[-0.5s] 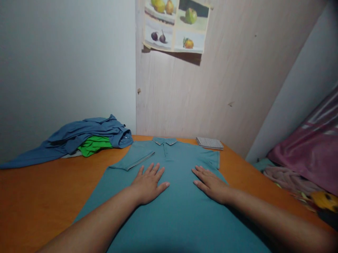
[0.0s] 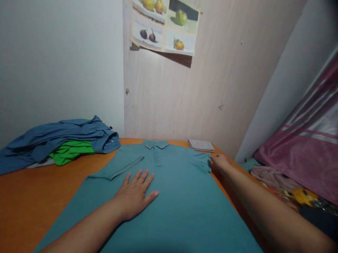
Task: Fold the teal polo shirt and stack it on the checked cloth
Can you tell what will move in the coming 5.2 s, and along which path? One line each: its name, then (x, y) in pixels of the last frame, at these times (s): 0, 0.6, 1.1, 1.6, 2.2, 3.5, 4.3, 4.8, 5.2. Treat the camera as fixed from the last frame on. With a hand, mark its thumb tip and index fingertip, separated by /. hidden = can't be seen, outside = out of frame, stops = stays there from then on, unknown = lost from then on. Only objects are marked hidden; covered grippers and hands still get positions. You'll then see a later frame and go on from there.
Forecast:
right hand: (210, 157)/(210, 162) (204, 149)/(205, 149) (187, 147)/(187, 149) (195, 164)/(197, 165) (185, 160)/(188, 157) (187, 147)/(187, 147) (190, 182)/(194, 170) (188, 203)/(190, 184) (188, 202)/(190, 183)

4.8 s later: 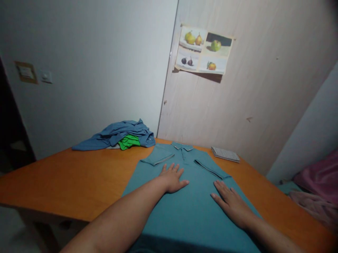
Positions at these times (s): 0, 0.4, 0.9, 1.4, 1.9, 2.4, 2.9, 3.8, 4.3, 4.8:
teal polo shirt: (189, 197) (189, 197) (189, 197) (189, 197) (189, 197) (189, 197) (189, 197) (189, 194) (194, 200) (198, 209)

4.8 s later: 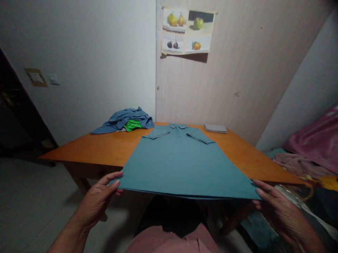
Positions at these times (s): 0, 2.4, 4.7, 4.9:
teal polo shirt: (181, 157) (177, 141) (176, 147) (177, 146)
left hand: (121, 182)/(122, 174) (124, 119)/(123, 120) (150, 129)/(149, 127) (166, 130)/(167, 130)
right hand: (255, 192)/(254, 182) (236, 123)/(235, 125) (204, 131)/(205, 132) (190, 129)/(189, 131)

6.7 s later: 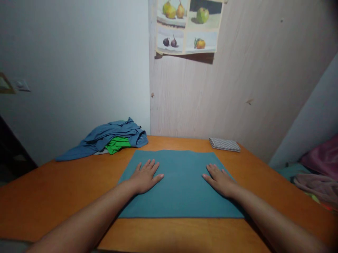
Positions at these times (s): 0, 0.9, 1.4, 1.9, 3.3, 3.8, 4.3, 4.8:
right hand: (204, 175)/(207, 166) (209, 175)/(214, 167) (209, 175)/(213, 167) (208, 173)/(212, 166) (198, 232)/(186, 225) (211, 218)/(198, 221) (214, 193)/(208, 185) (262, 183)/(251, 180)

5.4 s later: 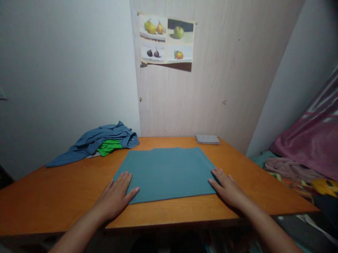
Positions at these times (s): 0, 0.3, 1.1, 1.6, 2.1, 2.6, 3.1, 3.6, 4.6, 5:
teal polo shirt: (166, 172) (166, 172) (169, 174) (159, 168) (184, 163) (176, 150) (171, 155) (170, 133) (169, 175) (169, 175)
left hand: (137, 190)/(131, 176) (143, 187)/(138, 174) (226, 196)/(219, 181) (208, 159)/(210, 162) (201, 125)/(201, 125) (159, 85)/(158, 82) (116, 86)/(116, 86) (118, 101)/(116, 101) (111, 202)/(112, 194) (108, 189)/(106, 185)
right hand: (210, 182)/(210, 173) (228, 185)/(222, 175) (227, 177)/(223, 178) (200, 184)/(200, 177) (167, 183)/(165, 177) (176, 181)/(173, 181) (223, 152)/(218, 149) (216, 123)/(212, 122) (233, 186)/(223, 180) (241, 183)/(233, 178)

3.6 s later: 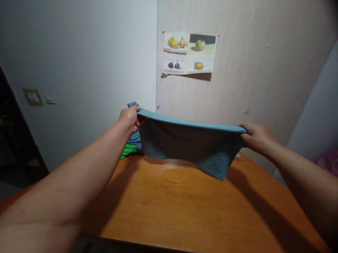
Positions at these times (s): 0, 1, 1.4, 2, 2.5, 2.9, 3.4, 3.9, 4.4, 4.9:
teal polo shirt: (188, 143) (184, 188) stops
left hand: (141, 109)/(139, 109) (126, 209)/(127, 200) (124, 194)/(122, 190) (158, 204)/(156, 186) (159, 204)/(156, 187) (158, 204)/(156, 187) (185, 163)/(180, 153) unknown
right hand: (241, 136)/(236, 135) (262, 215)/(249, 205) (274, 213)/(262, 205) (225, 202)/(225, 188) (226, 204)/(227, 189) (226, 203)/(225, 188) (225, 204)/(225, 189) (226, 203)/(225, 190) (188, 163)/(191, 156) (191, 167)/(195, 161)

